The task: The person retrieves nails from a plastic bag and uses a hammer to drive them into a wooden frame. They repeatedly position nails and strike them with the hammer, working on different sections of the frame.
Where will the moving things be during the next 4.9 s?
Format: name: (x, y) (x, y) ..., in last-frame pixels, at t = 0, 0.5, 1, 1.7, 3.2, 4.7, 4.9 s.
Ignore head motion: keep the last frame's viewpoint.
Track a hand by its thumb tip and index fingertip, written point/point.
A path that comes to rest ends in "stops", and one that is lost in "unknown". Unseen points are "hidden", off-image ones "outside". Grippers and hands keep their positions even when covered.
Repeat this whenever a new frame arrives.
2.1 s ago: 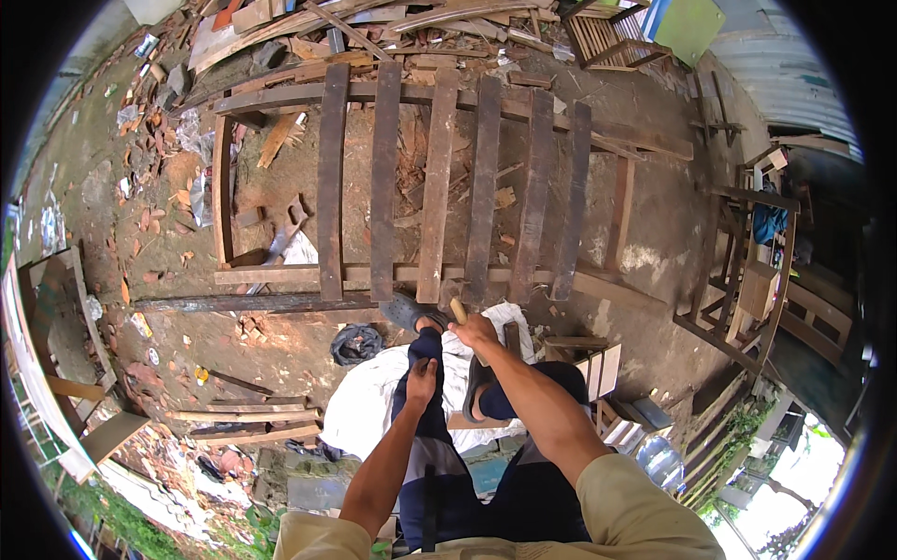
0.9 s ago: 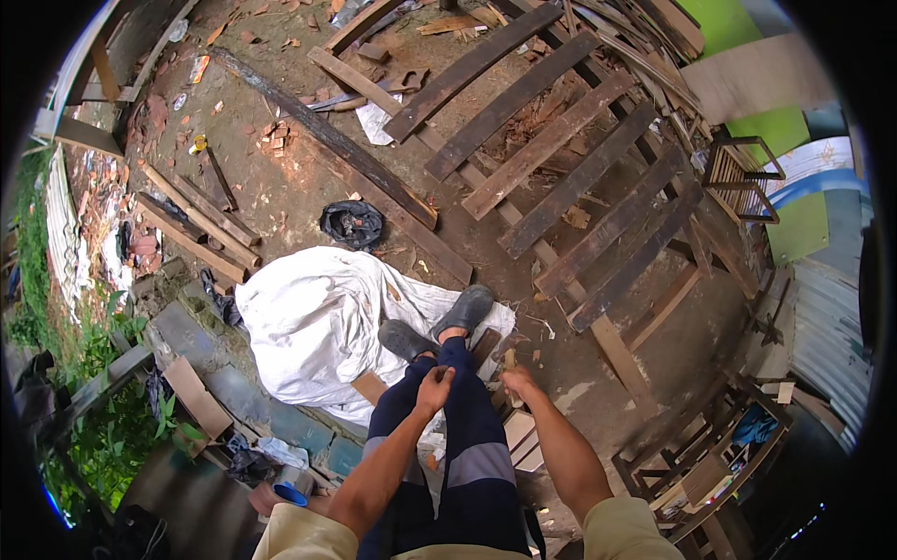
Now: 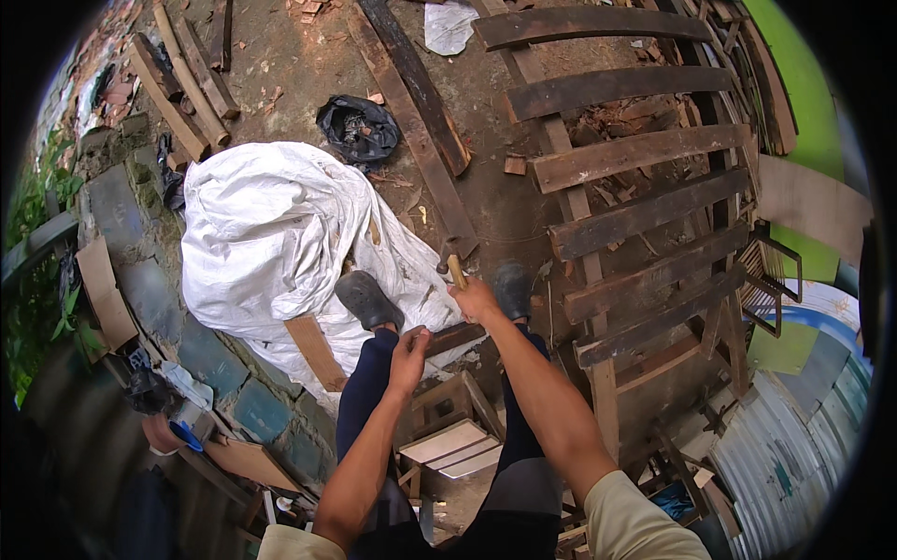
wooden-handled hammer: (455, 272) (438, 258) stops
long brown wooden plank: (412, 126) (412, 126) (411, 116) (393, 217) outside outside outside
left hand: (425, 331)/(425, 330) (440, 296)/(434, 295) (389, 291)/(366, 271) (391, 284)/(405, 279) (528, 47)/(473, 60) outside outside
right hand: (446, 289)/(456, 296) (437, 280)/(448, 281) (453, 234)/(478, 214) (447, 322)/(448, 287) (456, 84)/(464, 130) (423, 24)/(459, 54) (421, 17)/(465, 45)

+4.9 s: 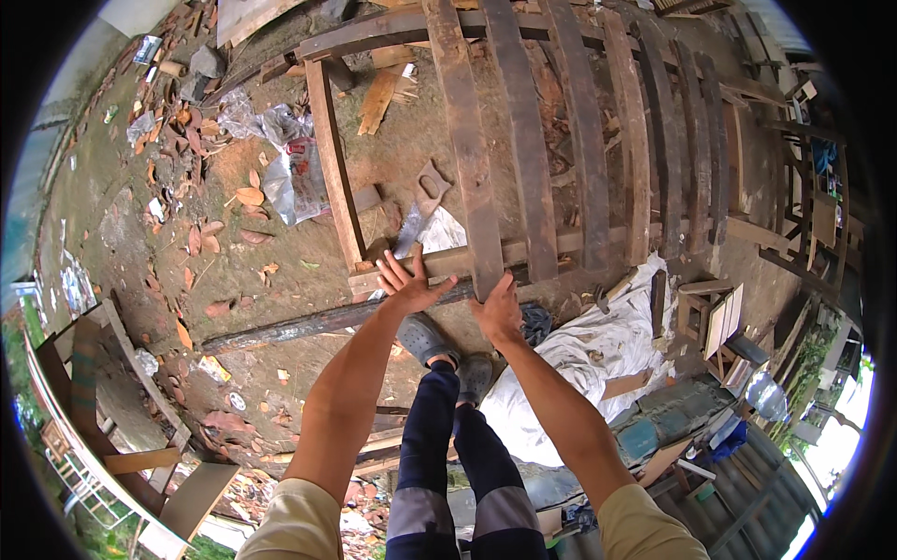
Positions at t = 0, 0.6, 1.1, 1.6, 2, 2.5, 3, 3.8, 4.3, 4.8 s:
long brown wooden plank: (469, 144) (467, 164) (463, 187) (472, 218) (472, 218) (472, 218) (472, 218) (472, 218) (472, 218) (449, 119)
hand saw with wooden handle: (416, 217) (416, 217) (416, 217) (416, 217) (416, 217) (416, 217) (416, 264) (487, 413) (546, 318) (640, 172)
left hand: (460, 282)/(415, 247) (453, 288)/(405, 249) (448, 282)/(399, 244) (436, 269)/(396, 231) (434, 330)/(406, 312) (416, 332)/(412, 331) (427, 356)/(433, 354) (500, 413)/(494, 412) (523, 312)/(525, 321) (479, 126)/(442, 149)
right hand: (473, 300)/(508, 271) (487, 278)/(501, 270) (479, 277)/(478, 277) (505, 322)/(504, 324) (457, 341)/(462, 335) (414, 228)/(425, 217) (438, 248)/(446, 249) (529, 399)/(523, 401) (606, 340)/(614, 316) (647, 196)/(658, 205)

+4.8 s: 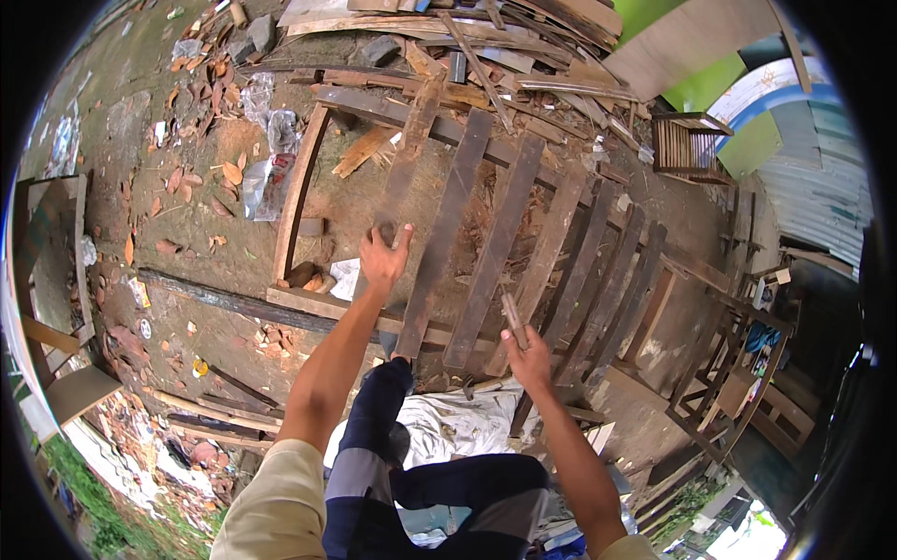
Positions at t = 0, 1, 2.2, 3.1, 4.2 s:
long brown wooden plank: (395, 203) (404, 211) (375, 244) (378, 236) (385, 220)
hand saw with wooden handle: (510, 311) (399, 85) (397, 80) (388, 82) (374, 51)
left hand: (407, 224)/(378, 225) (415, 211)/(380, 206) (410, 169)/(389, 203) (410, 169)/(374, 176) (409, 175)/(392, 159)
right hand: (503, 331)/(514, 340) (439, 129)/(451, 119) (418, 98)/(429, 78) (407, 102)/(413, 85) (422, 90)/(427, 69)

